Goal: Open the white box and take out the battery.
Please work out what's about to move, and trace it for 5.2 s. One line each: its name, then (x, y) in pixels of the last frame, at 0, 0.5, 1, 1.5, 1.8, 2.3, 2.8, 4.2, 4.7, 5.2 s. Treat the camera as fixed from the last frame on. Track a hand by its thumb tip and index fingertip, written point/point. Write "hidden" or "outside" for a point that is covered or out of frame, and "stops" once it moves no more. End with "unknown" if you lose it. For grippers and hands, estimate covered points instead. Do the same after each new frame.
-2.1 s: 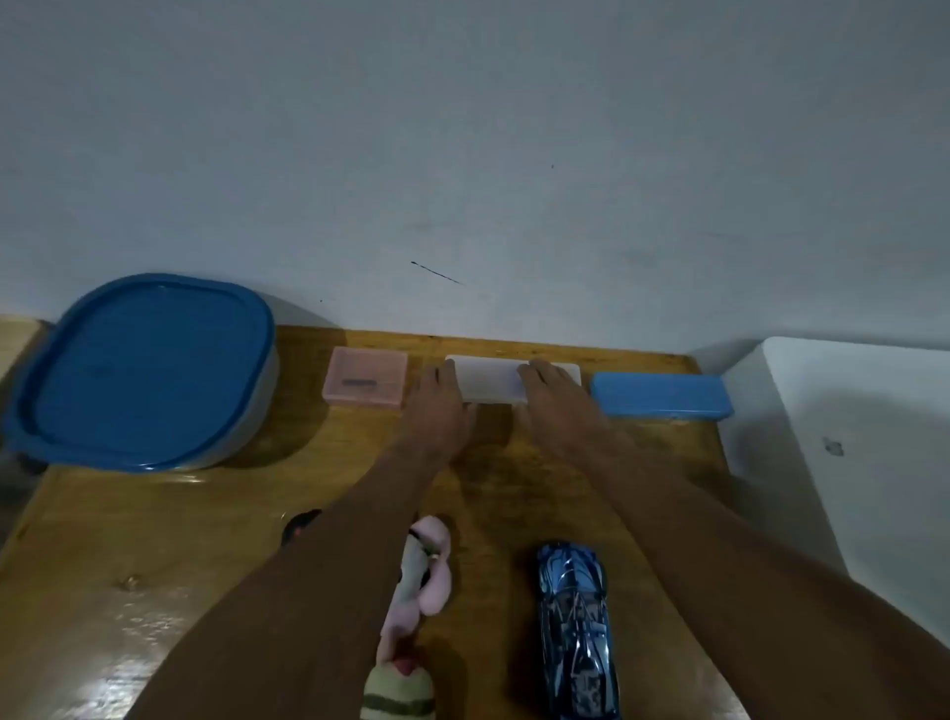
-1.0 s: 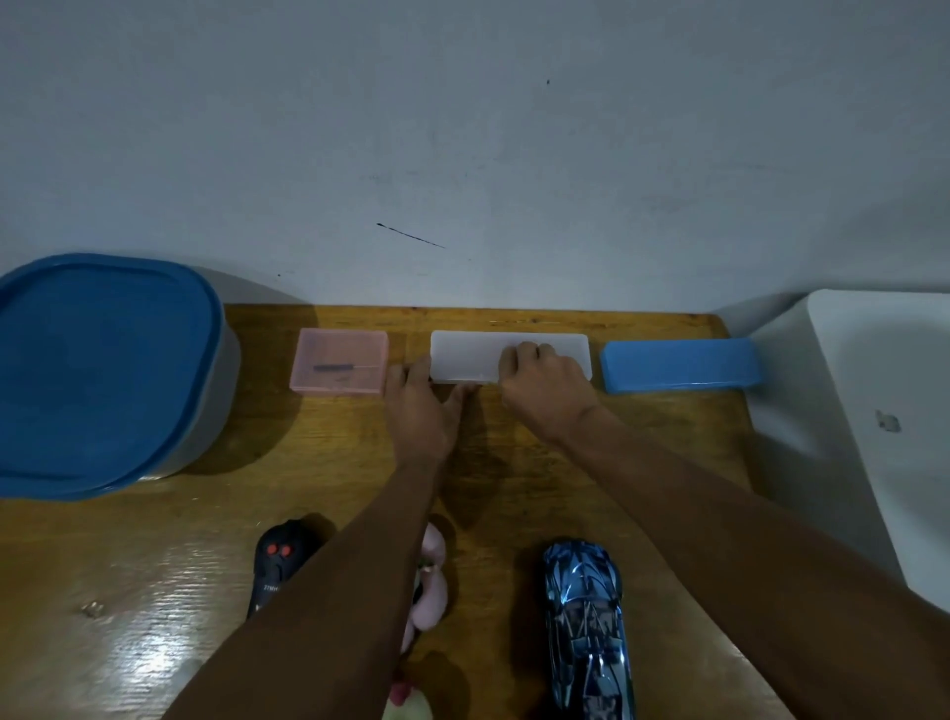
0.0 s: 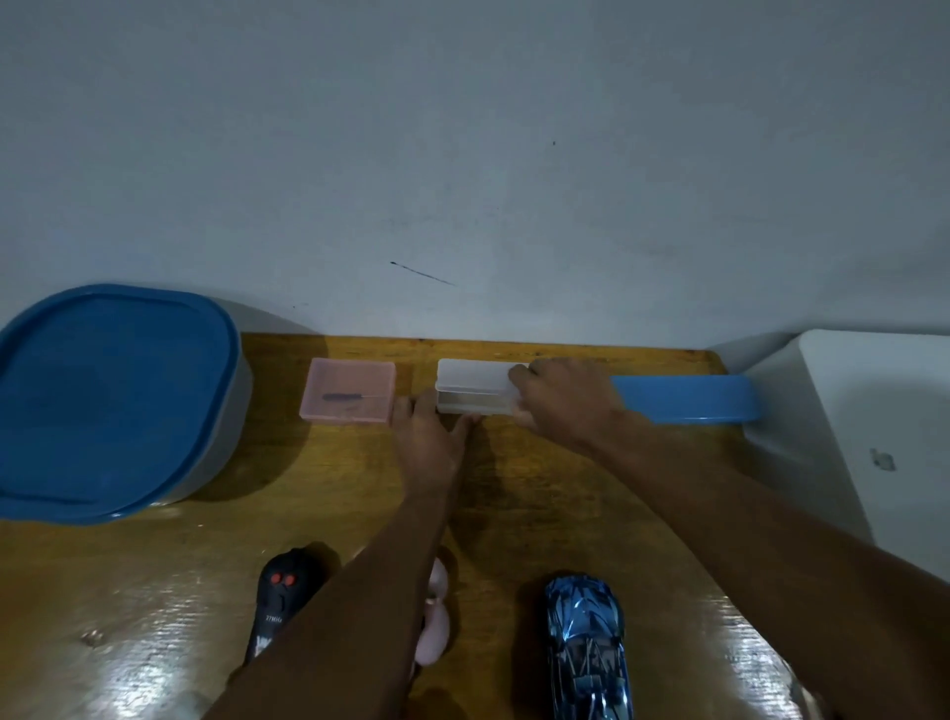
three blue batteries: hidden (531, 388) (520, 383) (526, 383) (530, 383) (537, 384) hidden (541, 456) stops
left hand: (473, 412)/(442, 393) (473, 410)/(441, 393) (474, 413)/(442, 395) (471, 415)/(442, 396) (472, 413)/(441, 397) (472, 411)/(445, 396) (470, 412)/(445, 399) (460, 406)/(445, 382) (460, 396)/(455, 370) (467, 389)/(449, 385)
right hand: (515, 395)/(518, 369) (538, 358)/(542, 339) (516, 392)/(520, 375) (506, 389)/(517, 399) (504, 383)/(517, 392) (518, 356)/(532, 387) (510, 473)/(508, 441) (585, 368)/(600, 351) (594, 377)/(592, 342) (590, 399)/(594, 381)

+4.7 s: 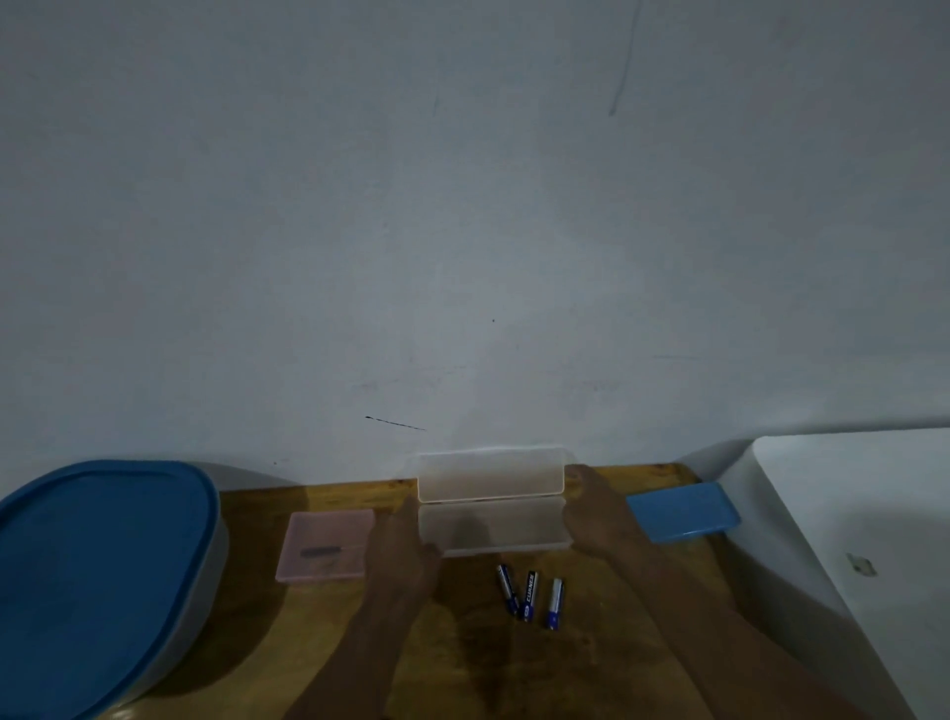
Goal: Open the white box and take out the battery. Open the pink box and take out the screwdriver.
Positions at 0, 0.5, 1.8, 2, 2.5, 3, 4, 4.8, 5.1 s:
left hand: (438, 537)/(432, 510) (444, 529)/(427, 526) (413, 571)/(391, 540) (350, 638)/(329, 591) (232, 618)/(249, 592) (281, 595)/(283, 562) (291, 581)/(302, 573) (291, 576)/(303, 565) (292, 576)/(304, 560)
right hand: (568, 503)/(562, 466) (567, 528)/(569, 507) (539, 573)/(540, 535) (475, 627)/(477, 571) (320, 604)/(330, 568) (313, 585)/(313, 554) (317, 585)/(319, 556) (341, 458)/(383, 464) (348, 472)/(367, 484)

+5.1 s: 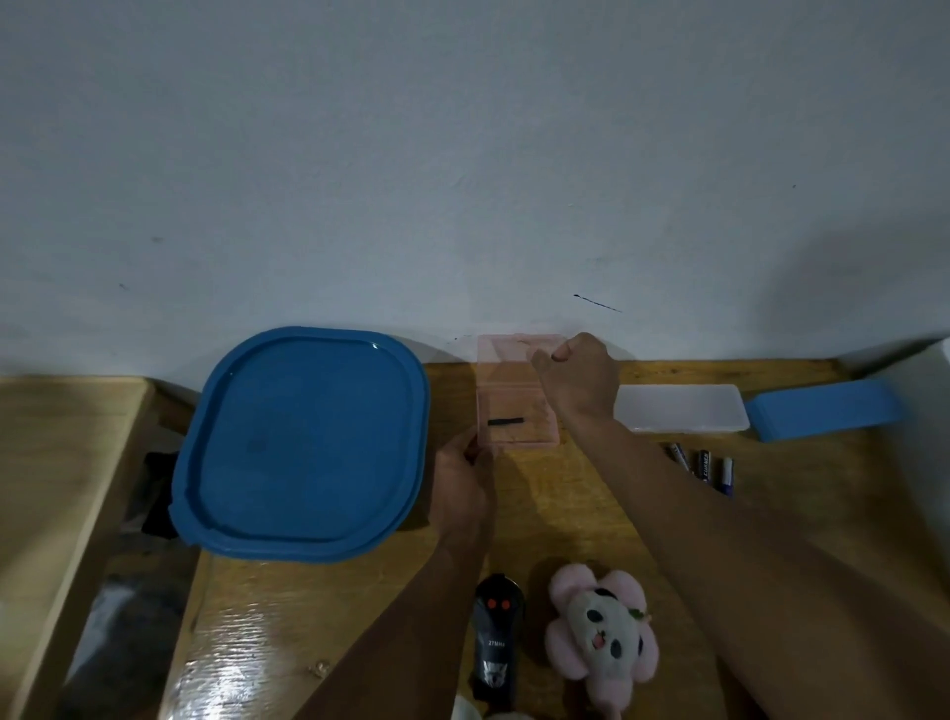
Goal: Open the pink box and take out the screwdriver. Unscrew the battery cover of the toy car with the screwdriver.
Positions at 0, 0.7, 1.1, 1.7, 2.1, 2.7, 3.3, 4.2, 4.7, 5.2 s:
small black screwdriver: (514, 422) (514, 419) (505, 424) (507, 425) (540, 423) (680, 511) outside outside outside outside
shiny blue toy car: (790, 665) (790, 665) (790, 665) (790, 665) (790, 665) (790, 665) (790, 665) (779, 638) (763, 623) (810, 701)
left hand: (490, 440)/(497, 427) (500, 422)/(510, 421) (493, 428)/(503, 418) (493, 436)/(508, 433) (520, 484)/(506, 443) (620, 559)/(598, 493) outside (879, 709)/(804, 615) (850, 691)/(797, 597) outside/(808, 646)
right hand: (535, 350)/(551, 361) (528, 425)/(519, 420) (499, 429)/(516, 424) (510, 431)/(514, 421) (550, 429)/(548, 413) (689, 505)/(684, 488) outside outside outside/(947, 691) outside

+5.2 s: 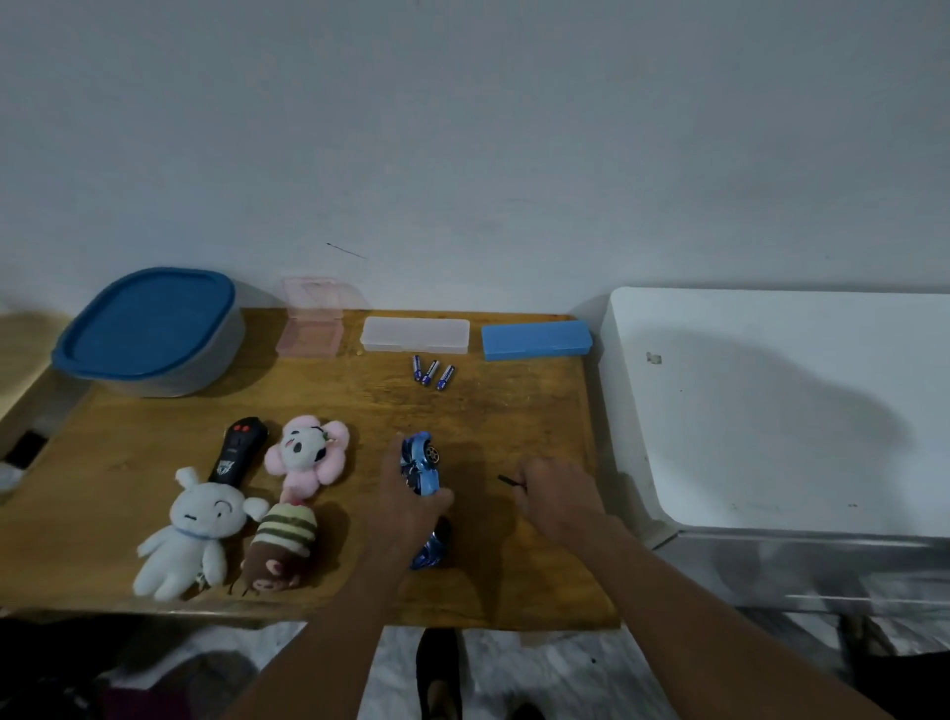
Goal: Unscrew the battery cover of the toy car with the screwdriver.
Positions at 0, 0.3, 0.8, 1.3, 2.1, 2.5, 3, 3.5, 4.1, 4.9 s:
small black screwdriver: (512, 481) (496, 468) (479, 410) (477, 381) (497, 368) (480, 361) (469, 352) stops
shiny blue toy car: (425, 493) (407, 498) (403, 456) (407, 442) (452, 445) (444, 436) stops
black battery cover: hidden hidden (406, 449) (409, 429) (452, 438) (444, 426) (439, 416) stops
left hand: (449, 488)/(399, 434) (427, 479)/(418, 466) (388, 434)/(419, 441) (418, 453)/(416, 389) (468, 489)/(439, 378) (459, 478)/(438, 363) (450, 470)/(427, 351) (449, 468)/(430, 355) (449, 467)/(434, 360) (449, 468)/(438, 362)
right hand: (515, 479)/(518, 483) (494, 471)/(495, 467) (480, 414)/(476, 424) (476, 374)/(482, 342) (492, 365)/(507, 338) (478, 357)/(492, 334) (472, 346)/(480, 329) (470, 352)/(475, 337) stops

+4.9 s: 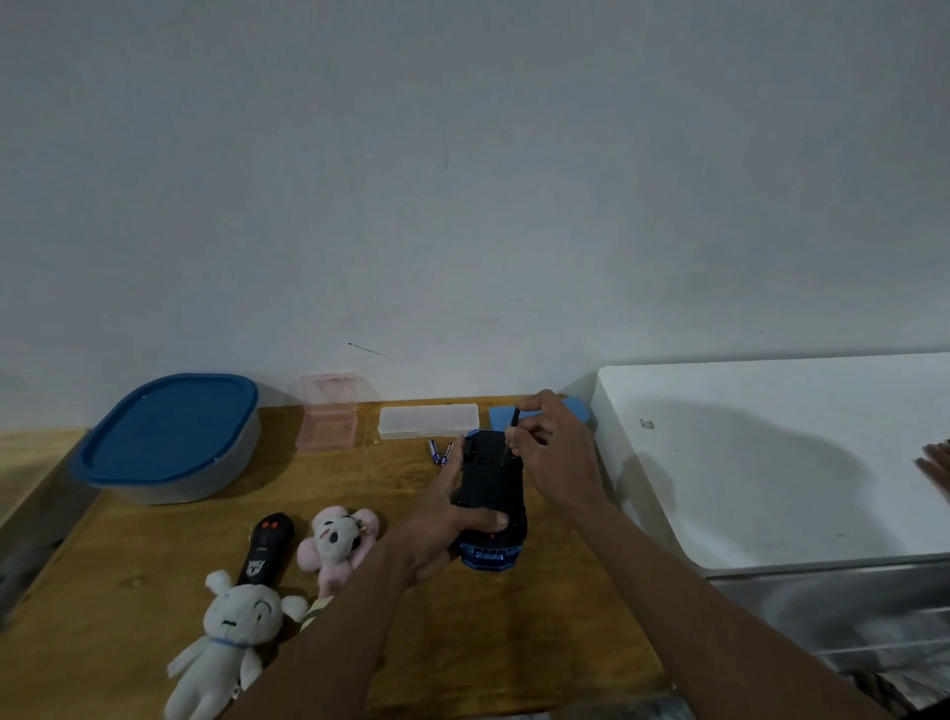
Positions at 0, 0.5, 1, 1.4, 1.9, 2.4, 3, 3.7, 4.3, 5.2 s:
small black screwdriver: (512, 428) (513, 431) (512, 427) (514, 428) (511, 426) (491, 418) (482, 415) (439, 421) (443, 451) (617, 613)
shiny blue toy car: (490, 499) (493, 504) (495, 502) (497, 504) (495, 502) (484, 495) (480, 494) (441, 501) (438, 531) (533, 642)
black battery cover: (490, 487) (493, 492) (495, 490) (496, 493) (495, 490) (482, 483) (479, 482) (441, 488) (438, 518) (531, 631)
left hand: (507, 530)/(480, 436) (508, 537)/(475, 443) (508, 535)/(479, 441) (512, 538)/(479, 443) (517, 537)/(474, 442) (503, 530)/(463, 436) (500, 527)/(461, 433) (449, 537)/(429, 441) (447, 572)/(430, 464) (556, 682)/(506, 569)
right hand: (512, 425)/(517, 410) (511, 425)/(511, 414) (512, 417)/(509, 402) (511, 421)/(517, 412) (506, 425)/(512, 415) (491, 416)/(487, 398) (482, 413)/(487, 396) (451, 424)/(457, 412) (461, 445)/(464, 428) (604, 619)/(601, 597)

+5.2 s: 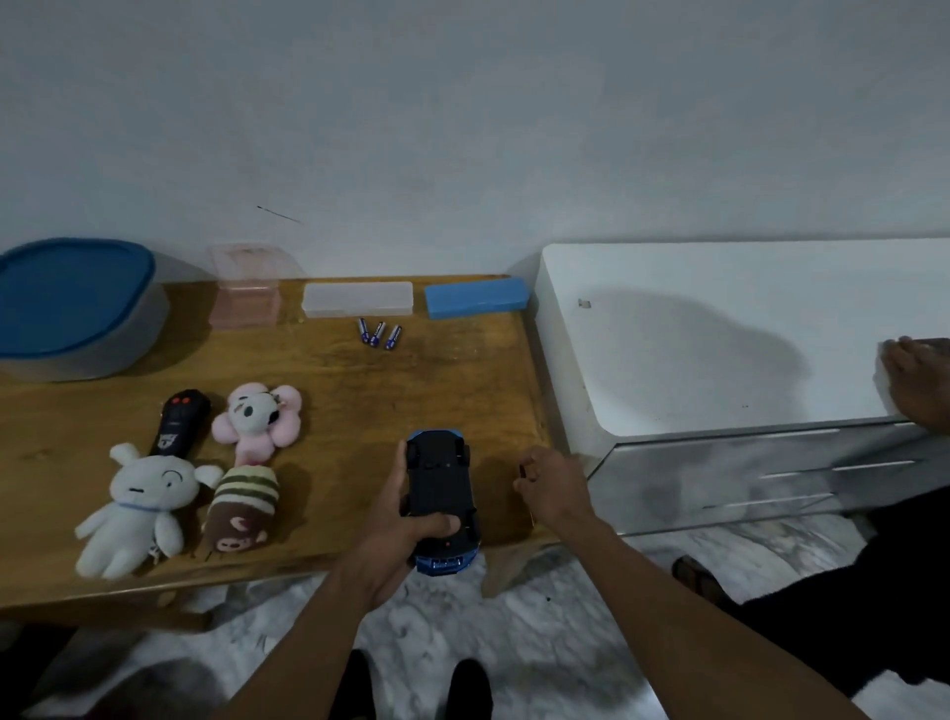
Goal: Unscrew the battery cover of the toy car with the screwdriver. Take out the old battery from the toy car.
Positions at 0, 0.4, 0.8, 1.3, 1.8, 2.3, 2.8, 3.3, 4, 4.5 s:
small black screwdriver: (524, 474) (524, 473) (527, 487) (522, 502) stops
shiny blue toy car: (441, 499) (435, 496) (433, 491) (389, 440) (355, 439) (362, 446) (386, 461) (406, 471) (406, 478) (405, 466)
black battery cover: (439, 490) (433, 486) (431, 480) (385, 432) (343, 423) (343, 431) (385, 437) (489, 459) (487, 502) (486, 502)
left hand: (458, 530)/(420, 437) (455, 528)/(418, 439) (449, 526)/(415, 432) (403, 479)/(391, 379) (353, 481)/(339, 373) (358, 489)/(341, 383) (382, 503)/(373, 394) (413, 517)/(390, 410) (419, 523)/(378, 425) (414, 512)/(376, 410)
right hand: (517, 480)/(517, 462) (514, 477)/(516, 460) (515, 471)/(521, 459) (406, 403)/(404, 383) (342, 426)/(342, 387) (360, 427)/(346, 395) (421, 417)/(388, 406) (518, 438)/(488, 433) (508, 480)/(481, 465) (456, 430)/(458, 425)

